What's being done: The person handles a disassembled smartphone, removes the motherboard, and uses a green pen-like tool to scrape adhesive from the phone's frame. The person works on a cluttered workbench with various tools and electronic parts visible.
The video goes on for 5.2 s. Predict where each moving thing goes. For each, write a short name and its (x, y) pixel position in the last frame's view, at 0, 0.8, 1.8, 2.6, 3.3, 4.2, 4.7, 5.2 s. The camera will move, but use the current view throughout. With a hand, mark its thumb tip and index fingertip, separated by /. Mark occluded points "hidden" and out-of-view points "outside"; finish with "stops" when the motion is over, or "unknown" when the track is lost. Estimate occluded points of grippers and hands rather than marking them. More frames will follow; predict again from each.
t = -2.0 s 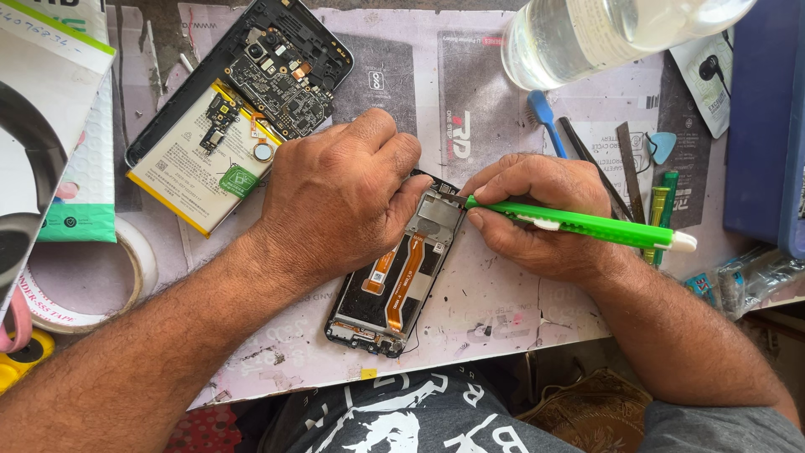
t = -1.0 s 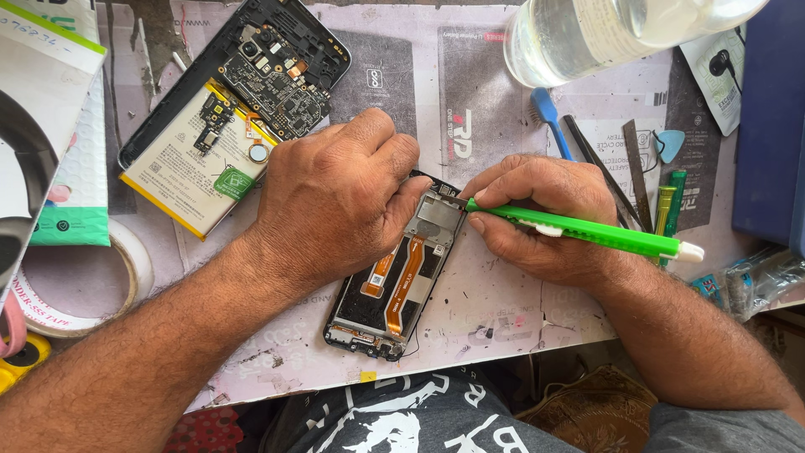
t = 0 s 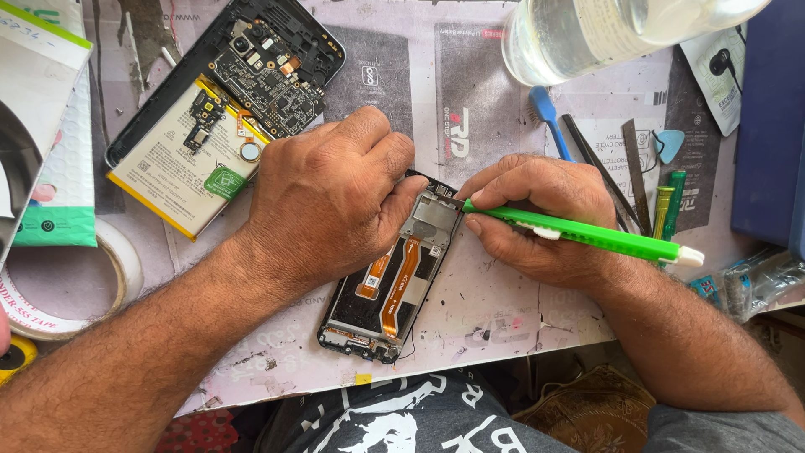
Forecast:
green utility knife: (581, 232) (582, 231) (565, 209) (591, 242) (644, 229) (574, 305) (639, 243) (599, 237)
smartphone frame with orange ribbon cables: (392, 264) (392, 265) (399, 263) (400, 276) (402, 278) (406, 287) (408, 271) (412, 271)
left hand: (422, 186)/(398, 170) (420, 187)/(396, 171) (424, 176)/(406, 157) (431, 195)/(406, 183) (432, 199)/(408, 183) (397, 175)/(410, 171) (409, 187)/(407, 184) (418, 183)/(414, 178)
right hand: (471, 223)/(485, 199) (471, 223)/(485, 201) (483, 206)/(497, 184) (481, 231)/(493, 209) (549, 215)/(533, 201) (540, 246)/(522, 250) (530, 212)/(544, 206) (502, 208)/(519, 200)

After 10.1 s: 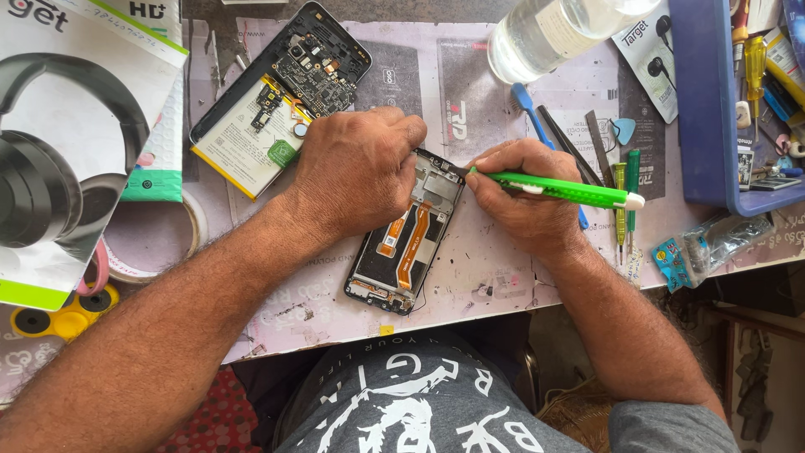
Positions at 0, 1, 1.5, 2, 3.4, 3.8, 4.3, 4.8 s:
green utility knife: (555, 187) (566, 171) (571, 153) (567, 171) (551, 192) (552, 181) (545, 185) (547, 187)
right hand: (473, 178)/(483, 169) (484, 168)/(494, 156) (494, 156)/(503, 143) (481, 172)/(493, 163) (465, 187)/(476, 177) (467, 175)/(479, 166) (459, 177)/(474, 167) (460, 180)/(474, 170)

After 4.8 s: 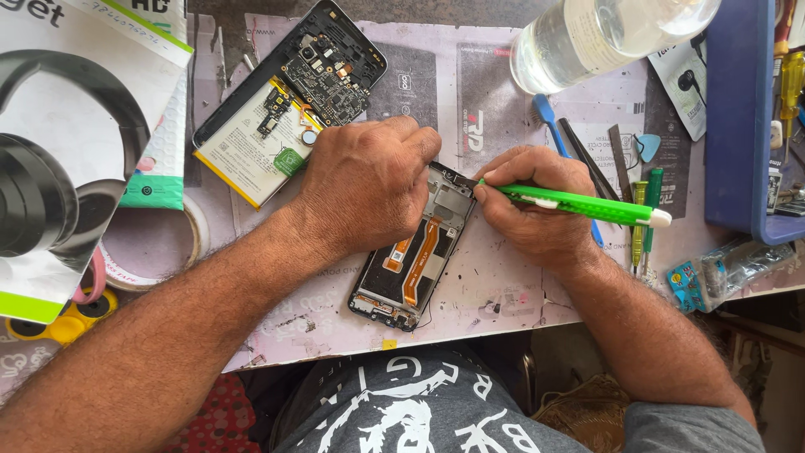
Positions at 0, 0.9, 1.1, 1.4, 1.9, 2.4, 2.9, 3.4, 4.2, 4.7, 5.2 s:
green utility knife: (572, 203) (571, 204) (570, 206) (572, 204) (573, 203) (574, 203) (575, 204) (577, 203) (578, 204) (575, 207) (560, 230)
left hand: (419, 169)/(422, 160) (420, 173)/(419, 163) (419, 172)/(419, 162) (420, 171)/(419, 165) (420, 172)/(419, 162) (419, 172)/(419, 163) (420, 173)/(422, 162) (421, 173)/(423, 162) (422, 171)/(422, 161) (423, 171)/(424, 163) (421, 182)/(422, 184)

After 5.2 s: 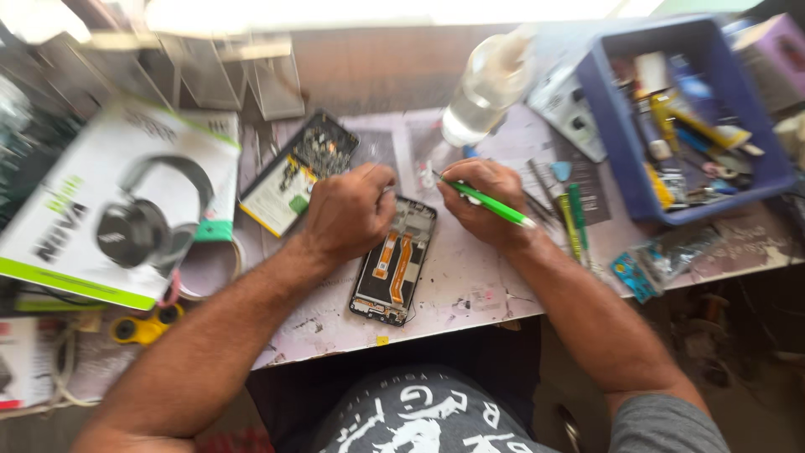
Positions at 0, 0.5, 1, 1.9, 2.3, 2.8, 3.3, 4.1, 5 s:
green utility knife: (484, 201) (485, 242) (504, 260) (473, 232) (444, 223) (444, 223) (444, 223) (444, 223) (471, 246)
smartphone frame with orange ribbon cables: (394, 260) (378, 232) (378, 232) (378, 232) (378, 232) (385, 218) (391, 206) (391, 210) (401, 190)
left hand: (388, 187)/(389, 188) (410, 420)/(411, 411) (368, 375)/(379, 365) (385, 382)/(391, 372) (356, 278)/(331, 239) (354, 284)/(334, 250) (353, 282)/(334, 225) (362, 169)/(422, 188) (397, 162)/(399, 173)
right hand: (439, 184)/(449, 179) (451, 211)/(462, 201) (484, 221)/(475, 218) (455, 189)/(445, 193) (455, 175)/(444, 174) (401, 174)/(415, 171) (413, 162)/(411, 160) (413, 151)/(409, 153) (488, 228)/(479, 215)

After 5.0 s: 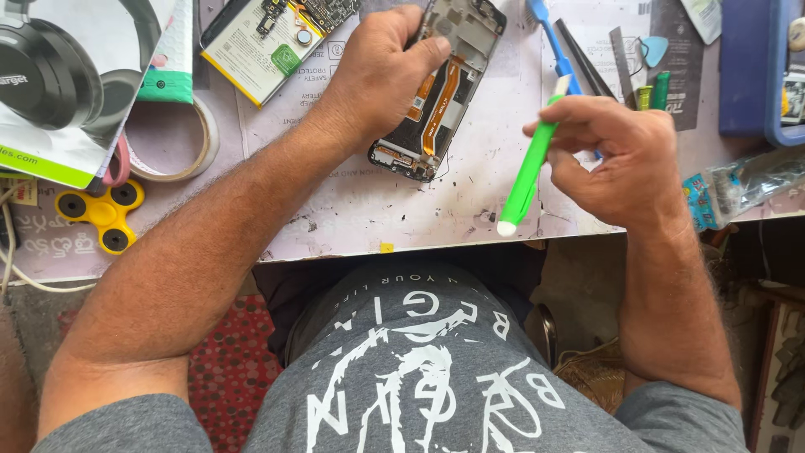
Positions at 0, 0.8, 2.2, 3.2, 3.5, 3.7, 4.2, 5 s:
green utility knife: (531, 164) (581, 150) (536, 158) (534, 155) (536, 166) (541, 160) stops
smartphone frame with orange ribbon cables: (438, 86) (467, 75) (467, 85) (463, 78) (464, 88) stops
left hand: (440, 40)/(441, 59) (459, 49)/(466, 45) (458, 46)/(453, 49) (460, 47)/(458, 45) (460, 60)/(459, 58) (459, 60)/(459, 55) (465, 58)/(464, 51) (459, 60)/(458, 59)
right hand: (555, 141)/(546, 122) (531, 136)/(529, 109) (459, 158)/(467, 140) (460, 156)/(461, 136) (464, 163)/(465, 148) stops

